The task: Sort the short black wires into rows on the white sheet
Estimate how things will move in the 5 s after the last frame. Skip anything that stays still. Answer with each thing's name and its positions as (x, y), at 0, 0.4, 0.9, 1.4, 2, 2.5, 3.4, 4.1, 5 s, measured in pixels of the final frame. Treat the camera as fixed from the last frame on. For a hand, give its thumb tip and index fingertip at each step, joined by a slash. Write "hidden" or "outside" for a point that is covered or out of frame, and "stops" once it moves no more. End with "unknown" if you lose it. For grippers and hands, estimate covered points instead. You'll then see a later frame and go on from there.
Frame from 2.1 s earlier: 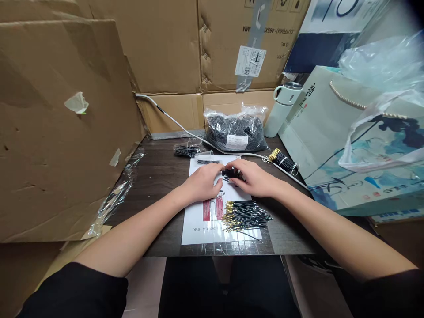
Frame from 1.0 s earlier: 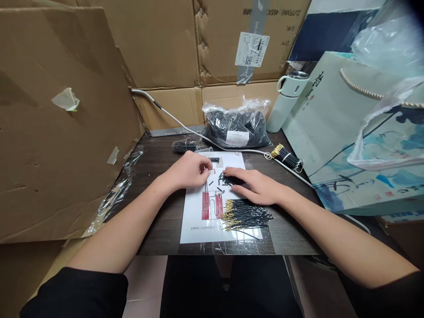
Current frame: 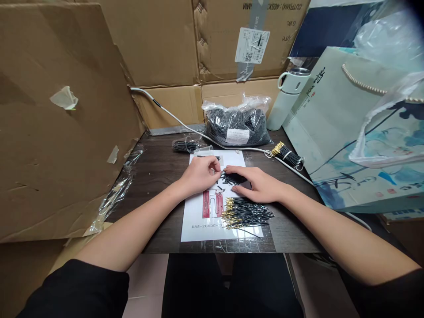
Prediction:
left hand: (219, 173)/(219, 173) (204, 180)/(205, 179) (215, 186)/(212, 186) (219, 192)/(220, 185) (229, 181)/(226, 179) (227, 180)/(227, 181) (228, 179)/(228, 182) (229, 170)/(227, 170) (230, 171)/(228, 171)
right hand: (235, 189)/(223, 172) (235, 189)/(224, 173) (234, 190)/(223, 172) (234, 189)/(224, 173) (234, 185)/(223, 173) (242, 193)/(241, 194) (244, 198)/(248, 201) (250, 167)/(249, 171) (250, 168)/(249, 171)

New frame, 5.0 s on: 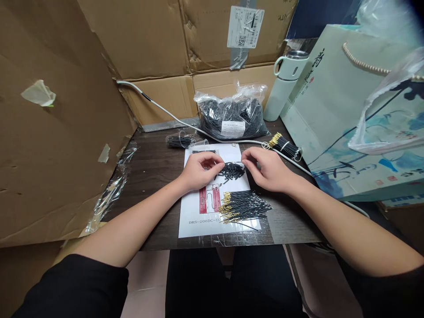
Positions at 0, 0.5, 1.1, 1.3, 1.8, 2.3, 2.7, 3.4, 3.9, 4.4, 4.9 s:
left hand: (225, 166)/(223, 166) (226, 166)/(225, 166) (228, 169)/(227, 169) (228, 170)/(227, 168) (220, 171)/(220, 173) (225, 177)/(225, 179) (225, 177)/(224, 180) (226, 178)/(230, 181) (225, 177)/(225, 179) stops
right hand: (245, 161)/(245, 165) (244, 165)/(243, 167) (241, 167)/(241, 169) (241, 168)/(241, 169) (243, 165)/(243, 166) (240, 169)/(241, 170) (241, 170)/(243, 171) stops

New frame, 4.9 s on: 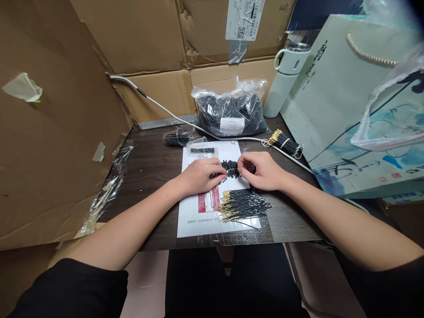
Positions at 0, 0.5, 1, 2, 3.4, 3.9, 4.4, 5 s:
left hand: (225, 176)/(226, 177) (223, 172)/(224, 173) (224, 169)/(224, 171) (225, 171)/(225, 171) (228, 169)/(228, 166) stops

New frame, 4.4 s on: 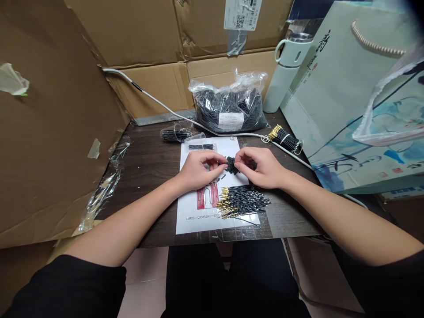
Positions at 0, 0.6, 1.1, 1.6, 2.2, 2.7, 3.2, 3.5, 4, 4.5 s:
short black wire: (238, 162) (237, 162) (238, 162) (238, 162) (239, 155) stops
small black sleeve: (229, 163) (229, 163) (229, 163) (229, 162) (230, 153) stops
left hand: (227, 166)/(227, 164) (228, 167)/(228, 165) (228, 167)/(227, 165) (227, 167)/(227, 165) (225, 169)/(223, 167) (223, 175)/(223, 179) (223, 174)/(221, 177) (223, 173)/(222, 175) (226, 168)/(227, 167) (226, 167)/(225, 166)
right hand: (237, 165)/(238, 166) (236, 166)/(238, 167) (237, 166)/(238, 167) (237, 166)/(238, 167) (239, 157)/(240, 158) (239, 153)/(241, 152) (243, 186)/(244, 190) (242, 186)/(244, 190) (241, 188)/(244, 189) (237, 184)/(242, 186)

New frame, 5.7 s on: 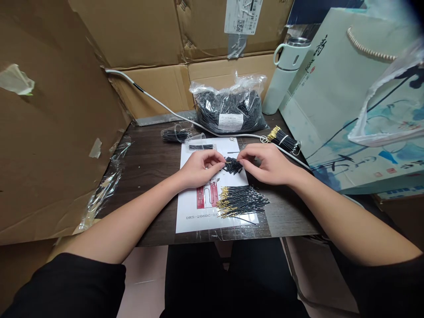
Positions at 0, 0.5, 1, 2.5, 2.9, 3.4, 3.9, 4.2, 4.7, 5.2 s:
small black sleeve: (225, 162) (227, 162) (228, 162) (229, 152) stops
left hand: (227, 166)/(225, 165) (227, 166)/(226, 166) (227, 167)/(227, 166) (220, 169)/(220, 168) (215, 173)/(213, 171) (211, 172)/(210, 175) (225, 169)/(224, 170) stops
right hand: (242, 162)/(240, 165) (239, 163)/(238, 167) (238, 163)/(237, 167) (239, 152)/(239, 154) (240, 165)/(241, 166) (241, 186)/(242, 189) (240, 186)/(242, 189) (238, 185)/(242, 188) stops

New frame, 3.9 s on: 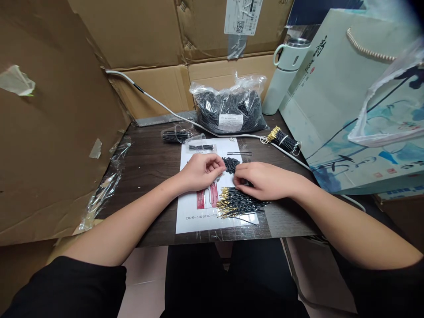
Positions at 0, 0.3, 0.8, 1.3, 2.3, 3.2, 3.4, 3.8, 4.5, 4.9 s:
short black wire: hidden hidden hidden hidden (240, 163) (238, 164) (239, 164) (237, 164) (239, 160) (242, 152)
small black sleeve: (225, 165) (227, 166) (226, 167) (226, 167) (226, 167) (228, 167) (228, 167) (229, 166) (231, 159) (232, 153)
right hand: (240, 187)/(242, 190) (238, 186)/(242, 189) (235, 185)/(240, 188) (236, 185)/(239, 189) (243, 169)/(245, 170) (240, 167)/(241, 169) (239, 166)/(240, 169) (239, 169)/(240, 170) (241, 162)/(241, 165) (245, 153)/(245, 155)

